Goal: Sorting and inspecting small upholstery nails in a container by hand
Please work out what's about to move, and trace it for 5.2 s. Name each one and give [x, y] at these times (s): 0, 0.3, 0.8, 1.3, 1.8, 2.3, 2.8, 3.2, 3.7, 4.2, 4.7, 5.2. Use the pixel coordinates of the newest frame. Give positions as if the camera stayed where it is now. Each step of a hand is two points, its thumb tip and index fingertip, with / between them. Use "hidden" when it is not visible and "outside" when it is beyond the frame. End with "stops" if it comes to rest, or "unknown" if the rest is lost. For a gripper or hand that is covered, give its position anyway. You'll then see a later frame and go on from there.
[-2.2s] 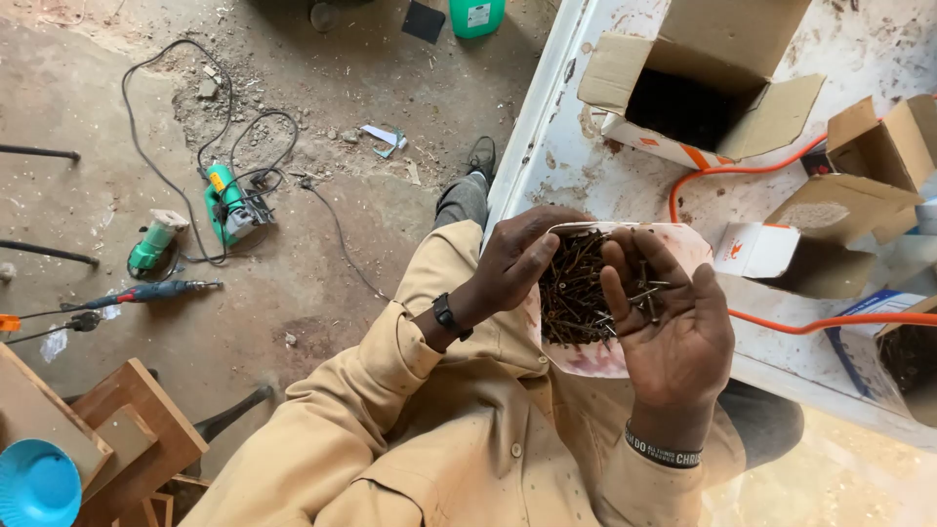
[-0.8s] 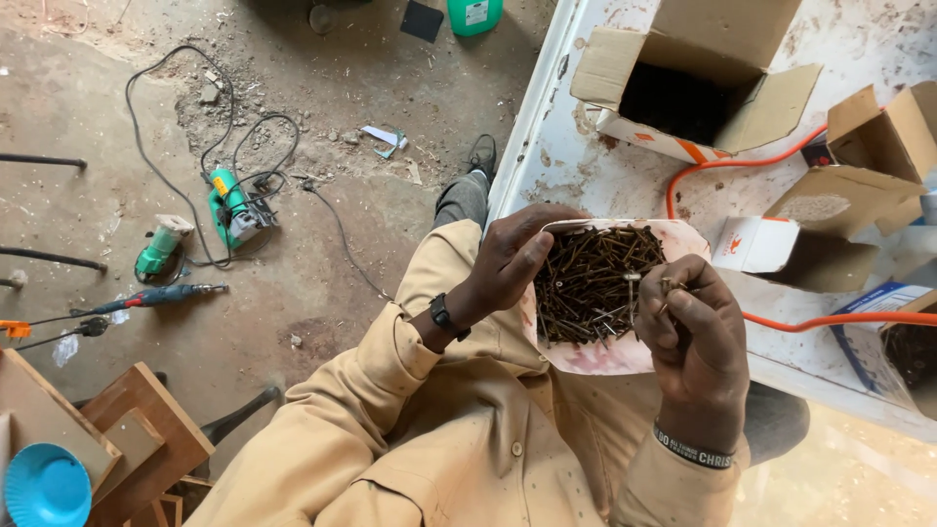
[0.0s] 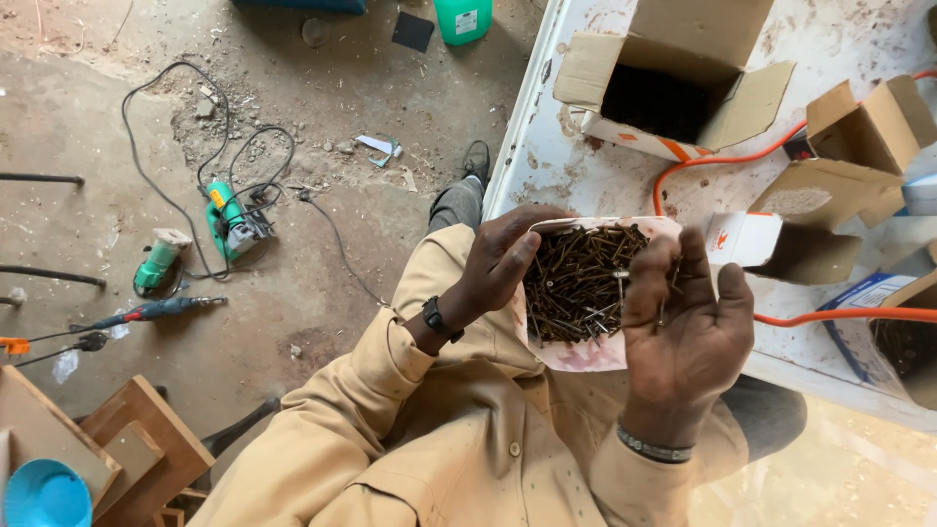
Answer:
white plastic tub of nails: [603, 294] [607, 293] [609, 296] [610, 294] [609, 288] [612, 288] [606, 290] [613, 284] [599, 284] [583, 297] [590, 298] [596, 300]
small bunch of nails: [668, 293] [638, 282] hidden hidden hidden hidden hidden hidden hidden hidden hidden hidden
left hand: [527, 228]/[567, 214] [539, 232]/[571, 215] [534, 236]/[568, 223] [537, 234]/[569, 221] [535, 230]/[569, 215] [540, 234]/[572, 217] [531, 228]/[564, 216] [532, 334]/[520, 246] [539, 225]/[590, 187] [505, 255]/[510, 177] [533, 240]/[568, 199] [550, 223]/[588, 191]
right hand: [731, 277]/[696, 234] [694, 269]/[662, 216] [847, 413]/[891, 421] outside [787, 412]/[751, 407] [588, 326]/[583, 321] [620, 317]/[624, 323] [646, 293]/[651, 303] [653, 322]/[658, 318] [581, 274]/[590, 269] [587, 275]/[586, 264] [613, 293]/[631, 279]

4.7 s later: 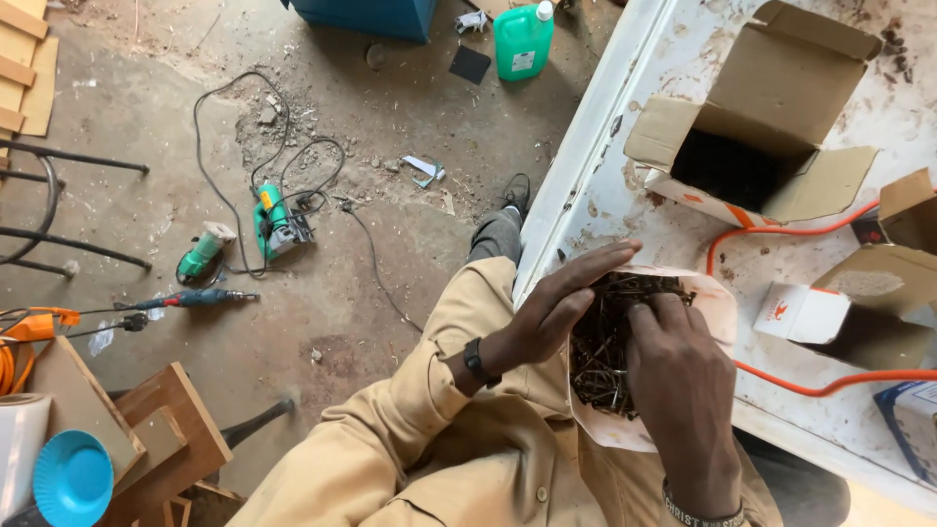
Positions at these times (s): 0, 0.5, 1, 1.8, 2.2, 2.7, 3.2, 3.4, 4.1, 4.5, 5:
left hand: [591, 290]/[630, 253] [609, 274]/[649, 247] [606, 266]/[651, 241] [614, 270]/[659, 248] [611, 266]/[659, 246] [608, 265]/[655, 245] [612, 269]/[656, 249] [614, 269]/[659, 248] [606, 264]/[653, 246] stops
right hand: [636, 328]/[636, 316] [665, 350]/[685, 339] [612, 323]/[623, 301] [700, 305]/[659, 283] [625, 311]/[626, 289] [614, 322]/[620, 307] [618, 330]/[629, 314] [606, 327]/[621, 306] [617, 327]/[631, 312] [619, 322]/[629, 312] [623, 332]/[634, 316]

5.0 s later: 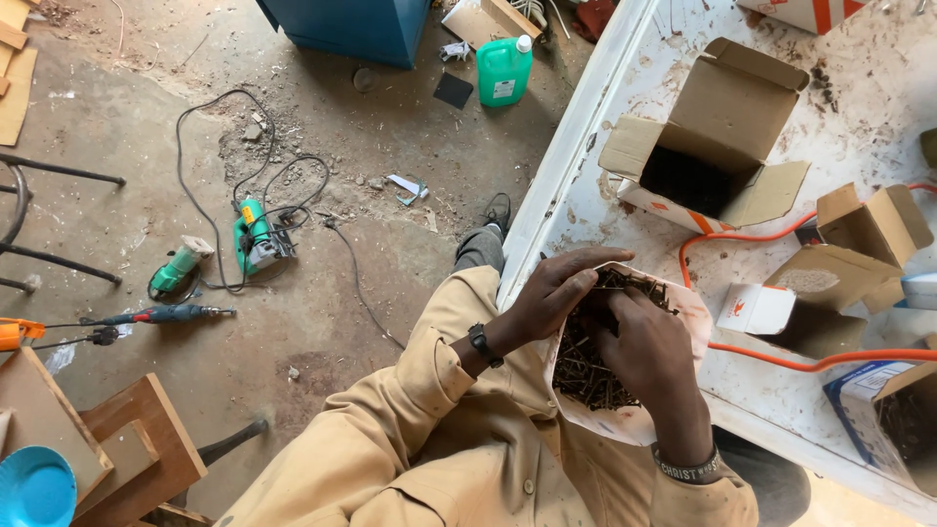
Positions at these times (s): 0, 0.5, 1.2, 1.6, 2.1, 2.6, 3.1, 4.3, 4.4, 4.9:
left hand: [589, 263]/[630, 246] [598, 264]/[623, 248] [603, 263]/[640, 250] [599, 261]/[638, 245] [597, 258]/[636, 243] [595, 259]/[635, 246] [595, 262]/[634, 247] stops
right hand: [605, 333]/[614, 318] [608, 319]/[618, 313] [607, 315]/[617, 299] [598, 327]/[613, 317] [599, 313]/[595, 298] [610, 309]/[605, 303] [621, 339]/[612, 329] [745, 426]/[724, 431] [717, 436]/[705, 459] [608, 315]/[604, 310]

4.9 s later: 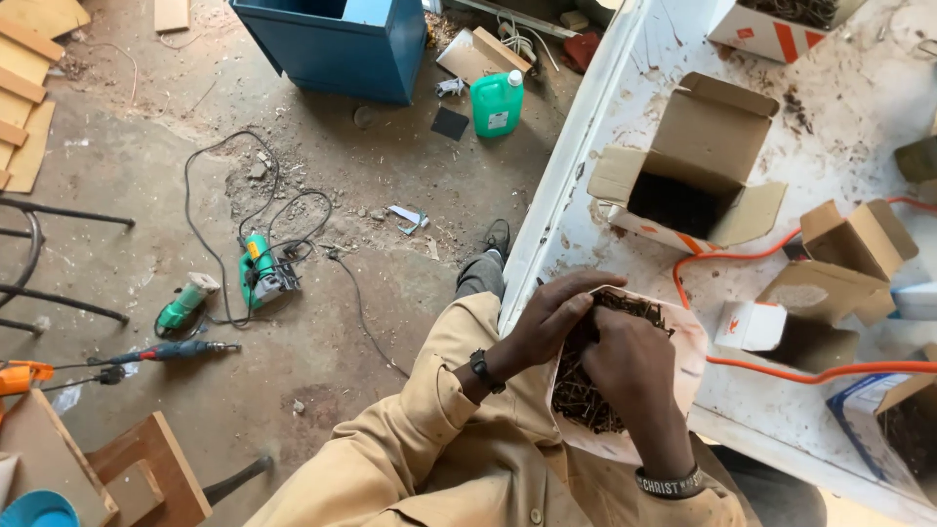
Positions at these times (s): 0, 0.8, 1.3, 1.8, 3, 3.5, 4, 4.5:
small bunch of nails: hidden [675, 358] [641, 345] [652, 408] hidden [912, 387] hidden hidden
left hand: [585, 289]/[622, 273] [587, 292]/[620, 279] [588, 292]/[619, 278] [595, 295]/[627, 284] [596, 296]/[628, 284] [594, 295]/[628, 286] [595, 295]/[626, 285] [622, 328]/[639, 325]
right hand: [599, 337]/[595, 331] [700, 346]/[672, 339] [656, 342]/[631, 301] [666, 388]/[655, 377] outside outside [903, 391]/[887, 371] [654, 438]/[683, 409]

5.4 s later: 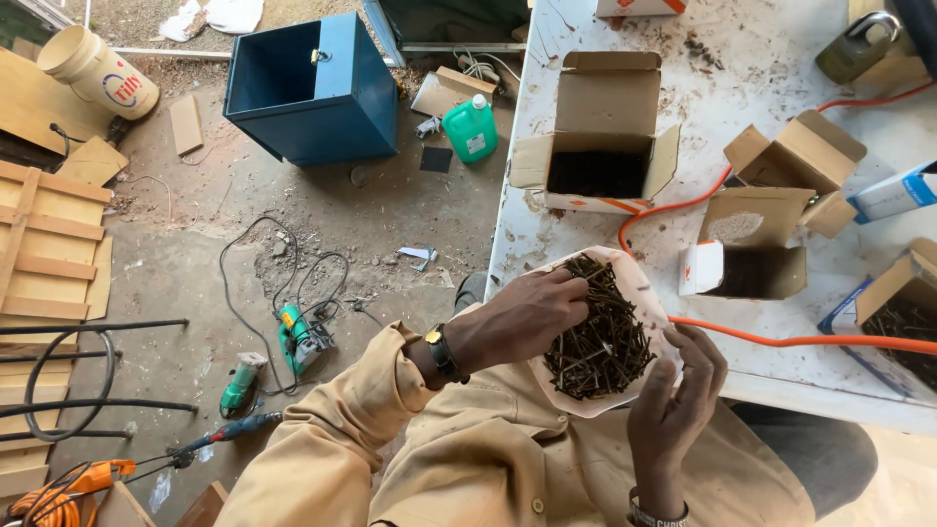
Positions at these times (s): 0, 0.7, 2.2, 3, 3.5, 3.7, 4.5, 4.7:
left hand: [574, 321]/[570, 323] [584, 315]/[570, 322] [597, 318]/[581, 319] [587, 303]/[590, 309] [601, 338]/[591, 320] [586, 321]/[585, 327] [586, 280]/[599, 281] [585, 282]/[604, 280]
right hand: [673, 359]/[669, 333] [686, 394]/[691, 340] [689, 388]/[664, 345] [689, 383]/[662, 344] stops

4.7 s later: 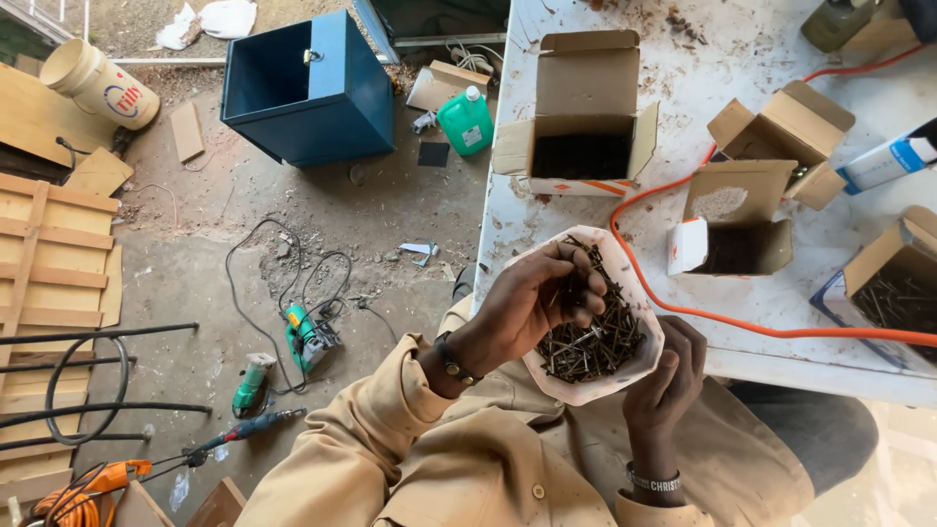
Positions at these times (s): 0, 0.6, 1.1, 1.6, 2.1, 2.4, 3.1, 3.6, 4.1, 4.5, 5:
left hand: [570, 265]/[589, 263] [555, 313]/[591, 266] [581, 283]/[588, 278] [570, 272]/[587, 282] [589, 270]/[597, 260] [575, 274]/[577, 262] [546, 260]/[566, 280] [593, 266]/[587, 268] [568, 286]/[579, 292] [592, 279]/[601, 276] [587, 284]/[587, 282]

